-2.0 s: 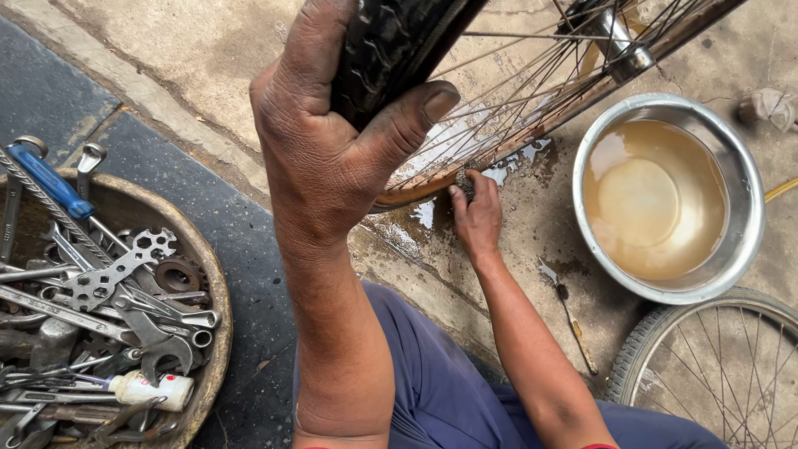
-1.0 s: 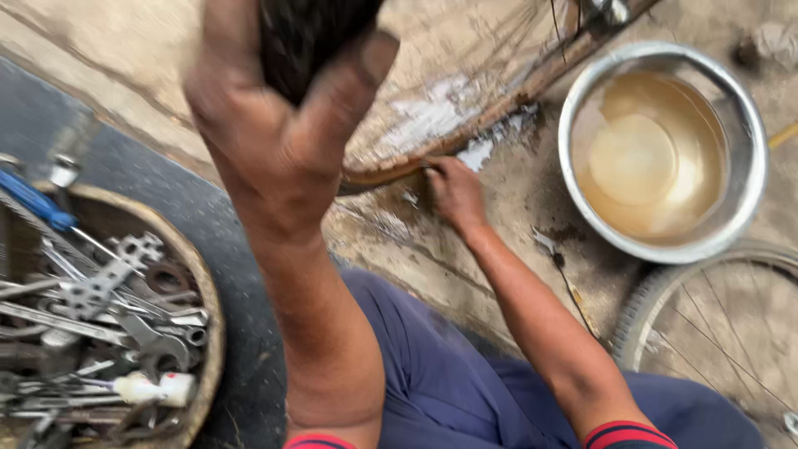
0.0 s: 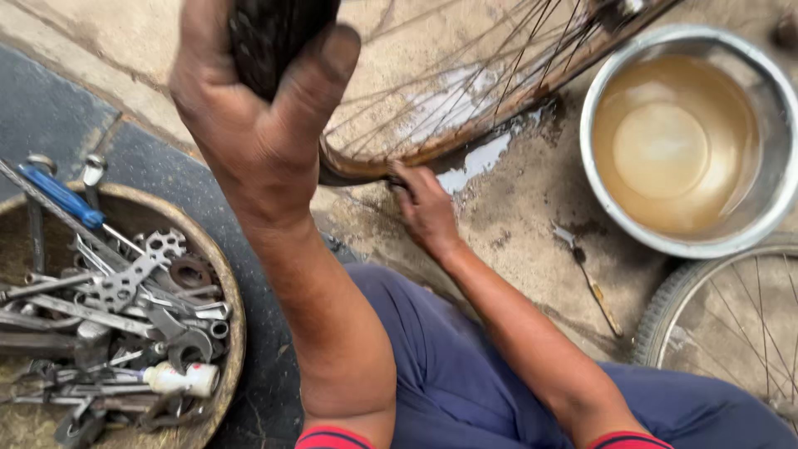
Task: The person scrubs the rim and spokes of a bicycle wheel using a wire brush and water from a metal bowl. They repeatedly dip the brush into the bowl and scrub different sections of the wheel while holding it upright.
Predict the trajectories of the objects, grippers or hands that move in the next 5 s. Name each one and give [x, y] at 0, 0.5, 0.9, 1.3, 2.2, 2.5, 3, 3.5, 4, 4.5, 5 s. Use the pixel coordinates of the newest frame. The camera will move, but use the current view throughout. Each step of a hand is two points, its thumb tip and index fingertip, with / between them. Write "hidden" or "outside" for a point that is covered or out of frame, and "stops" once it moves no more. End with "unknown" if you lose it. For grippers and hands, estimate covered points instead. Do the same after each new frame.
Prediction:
bicycle wheel with black tire and rusty rim: [449, 62] [471, 69] [473, 66] [468, 60] [461, 51] [473, 58] [464, 54] [451, 52] [445, 41] [438, 31] [428, 33]
small dark wire brush: [397, 181] [427, 186] [425, 181] [419, 185] [404, 176] [440, 170] [381, 188] [416, 181] [629, 164] [439, 162] [475, 153]
left hand: [339, 73]/[287, 10] [345, 72]/[298, 24] [320, 81]/[289, 46] [311, 78]/[280, 36] [328, 68]/[287, 35] [348, 84]/[300, 26] [325, 58]/[287, 24] [314, 62]/[285, 37] [323, 85]/[278, 16] [328, 58]/[277, 4] [342, 87]/outside
right hand: [402, 196]/[401, 172] [410, 191]/[412, 173] [409, 191]/[409, 170] [404, 192]/[399, 164] [402, 188]/[396, 162] [413, 183]/[421, 163] [398, 191]/[399, 177] [407, 184]/[410, 169] [631, 156]/[637, 145] [437, 166]/[447, 151] [476, 145]/[480, 135]

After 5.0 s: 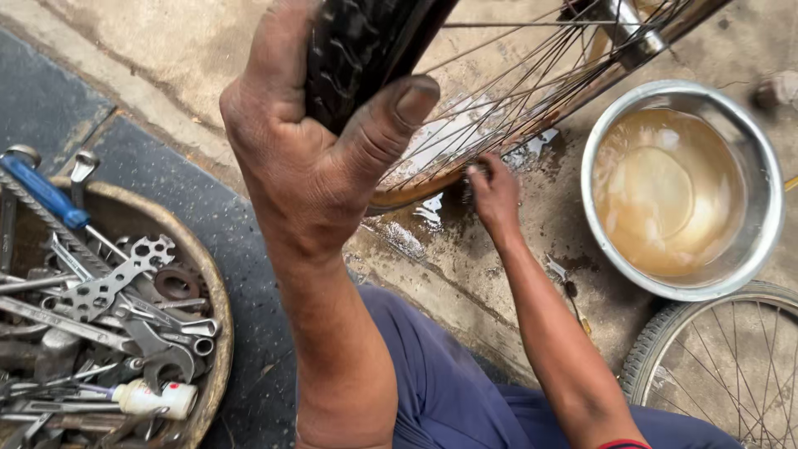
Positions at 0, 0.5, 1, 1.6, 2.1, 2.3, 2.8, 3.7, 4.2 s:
bicycle wheel with black tire and rusty rim: [505, 72] [581, 40] [553, 45] [508, 120] [477, 109] [499, 101] [475, 104] [481, 98] [486, 95]
small dark wire brush: [475, 175] [424, 228] [419, 209] [424, 208] [449, 190] [476, 192] [574, 168] [466, 189] [477, 183]
left hand: [414, 116]/[357, 4] [469, 133]/[393, 21] [433, 96]/outside [429, 70]/[378, 46] [374, 86]/[311, 36] [382, 96]/[297, 17] [384, 107]/[304, 17] [386, 119]/[303, 19] [409, 132]/[312, 25]
right hand: [477, 167]/[481, 158] [426, 199]/[422, 195] [414, 217]/[419, 207] [434, 207]/[438, 199] [433, 197]/[436, 186] [481, 186]/[484, 175] [579, 163]/[578, 153] [472, 190]/[472, 175] [472, 185]/[477, 164]

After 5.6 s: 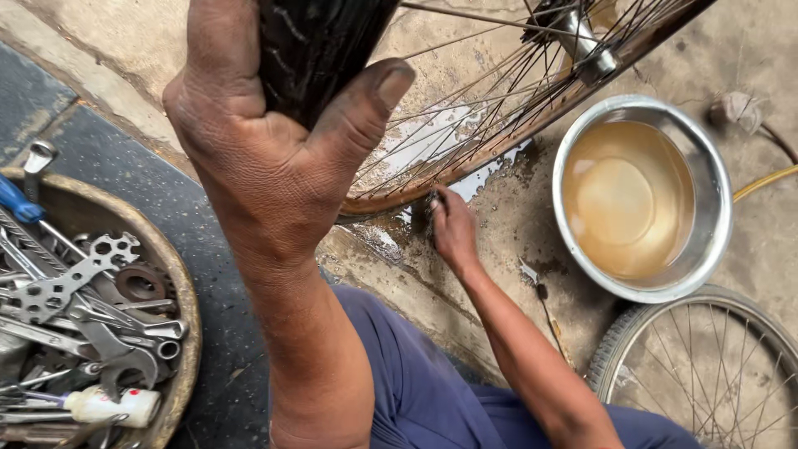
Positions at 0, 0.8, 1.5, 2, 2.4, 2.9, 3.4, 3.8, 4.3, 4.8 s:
bicycle wheel with black tire and rusty rim: [474, 77] [467, 80] [472, 68] [475, 53] [455, 54] [493, 50] [482, 62] [470, 72] [475, 61] [474, 52]
small dark wire brush: [433, 205] [466, 186] [459, 192] [476, 172] [470, 159] [462, 187] [460, 198] [601, 236] [465, 191] [460, 192]
left hand: [375, 109]/[301, 4] [404, 115]/[285, 14] [393, 114]/outside [399, 120]/outside [407, 95]/outside [397, 99]/outside [385, 97]/outside [388, 99]/outside [396, 88]/outside [389, 94]/outside
right hand: [452, 188]/[451, 176] [465, 184]/[474, 165] [476, 181]/[471, 158] [479, 172]/[474, 146] [480, 171]/[474, 148] [476, 170]/[477, 154] [476, 197]/[481, 177] [603, 211]/[605, 206] [466, 181]/[470, 164] [465, 183]/[462, 170]

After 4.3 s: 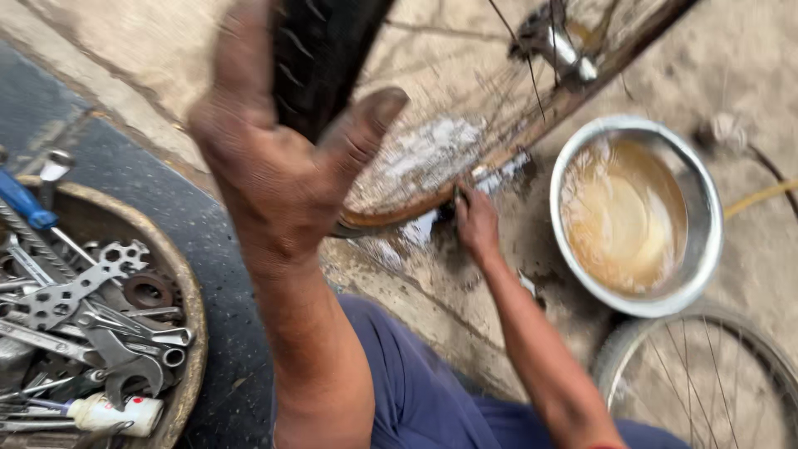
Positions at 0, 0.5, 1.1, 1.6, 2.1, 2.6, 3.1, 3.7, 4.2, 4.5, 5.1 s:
bicycle wheel with black tire and rusty rim: [468, 87] [467, 80] [474, 87] [478, 94] [446, 103] [462, 109] [466, 107] [463, 104] [467, 106] [471, 103] [485, 99]
small dark wire brush: [454, 206] [449, 207] [433, 219] [428, 213] [438, 201] [418, 228] [429, 215] [438, 215] [410, 228] [474, 220] [528, 186]
left hand: [401, 109]/outside [395, 113]/outside [397, 119]/[299, 0] [405, 125]/[324, 15] [400, 110]/[310, 17] [386, 117]/[303, 20] [396, 109]/[308, 8] [391, 101]/[307, 13] [394, 122]/[309, 21] [404, 119]/[320, 10] [431, 132]/[347, 23]
right hand: [455, 196]/[458, 181] [454, 199]/[451, 186] [449, 205]/[446, 189] [435, 205]/[438, 183] [436, 219]/[440, 202] [428, 222]/[430, 194] [428, 216]/[435, 192] [429, 222]/[432, 197] [414, 221]/[422, 194] [477, 200]/[482, 182] [526, 178]/[533, 165]

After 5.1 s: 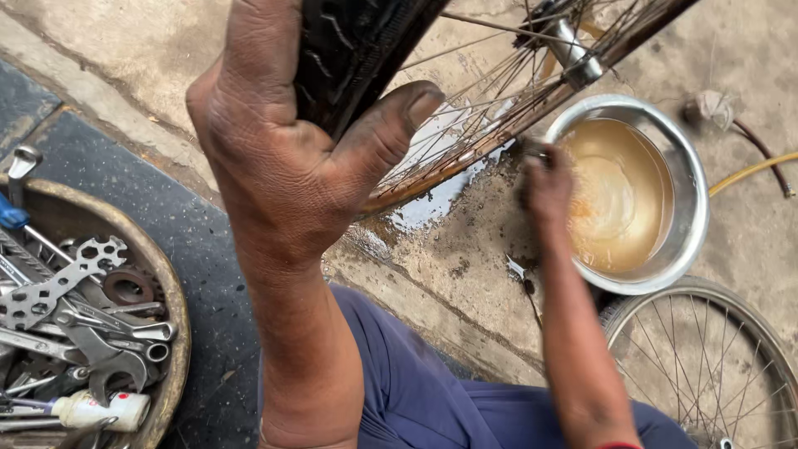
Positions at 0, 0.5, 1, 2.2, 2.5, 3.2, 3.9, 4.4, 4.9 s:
bicycle wheel with black tire and rusty rim: [480, 85] [478, 77] [621, 45] [493, 63] [520, 11] [540, 10] [454, 88] [480, 69] [449, 83]
small dark wire brush: [530, 175] [435, 245] [418, 236] [417, 216] [417, 207] [420, 211] [434, 206] [511, 194] [531, 172]
left hand: [422, 121]/[325, 1] [416, 110]/outside [488, 143]/outside [404, 95]/outside [415, 86]/outside [407, 90]/outside [406, 117]/outside [422, 105]/outside [424, 117]/outside
right hand: [528, 166]/[535, 153] [423, 223]/[420, 210] [402, 212]/[390, 197] [423, 208]/[426, 198] [428, 207]/[432, 191] [422, 215]/[428, 196] [441, 202]/[441, 183] [508, 177]/[514, 160] [536, 164]/[542, 151]

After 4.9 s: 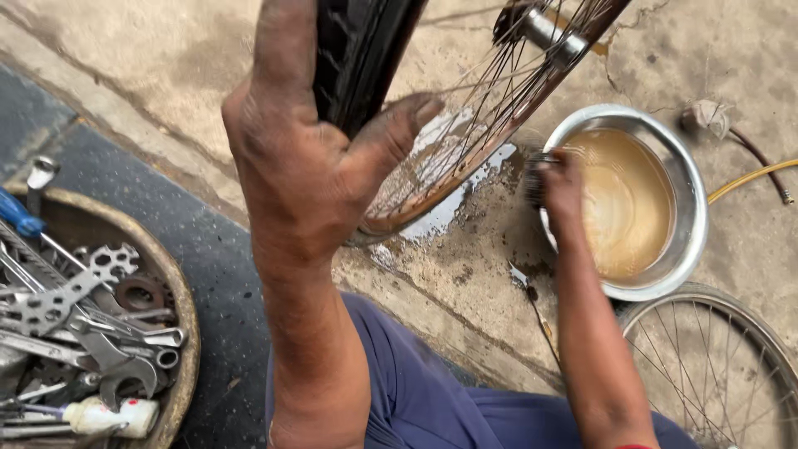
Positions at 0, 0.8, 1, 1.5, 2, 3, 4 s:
bicycle wheel with black tire and rusty rim: [455, 87] [437, 90] [459, 89] [477, 94] [471, 91] [565, 20] outside
small dark wire brush: [536, 181] [447, 202] [437, 212] [412, 230] [426, 212] [434, 235] [422, 242]
left hand: [432, 119]/[337, 1] [408, 120]/[312, 12] [422, 124]/[334, 14] [433, 126]/[361, 19] [426, 123]/[357, 22] [493, 135]/outside [395, 91]/outside
right hand: [541, 173]/[547, 161] [453, 200]/[452, 189] [446, 203]/[444, 200] [422, 225]/[423, 210] [421, 218]/[423, 199] [428, 203]/[425, 201] [423, 228]/[422, 222]

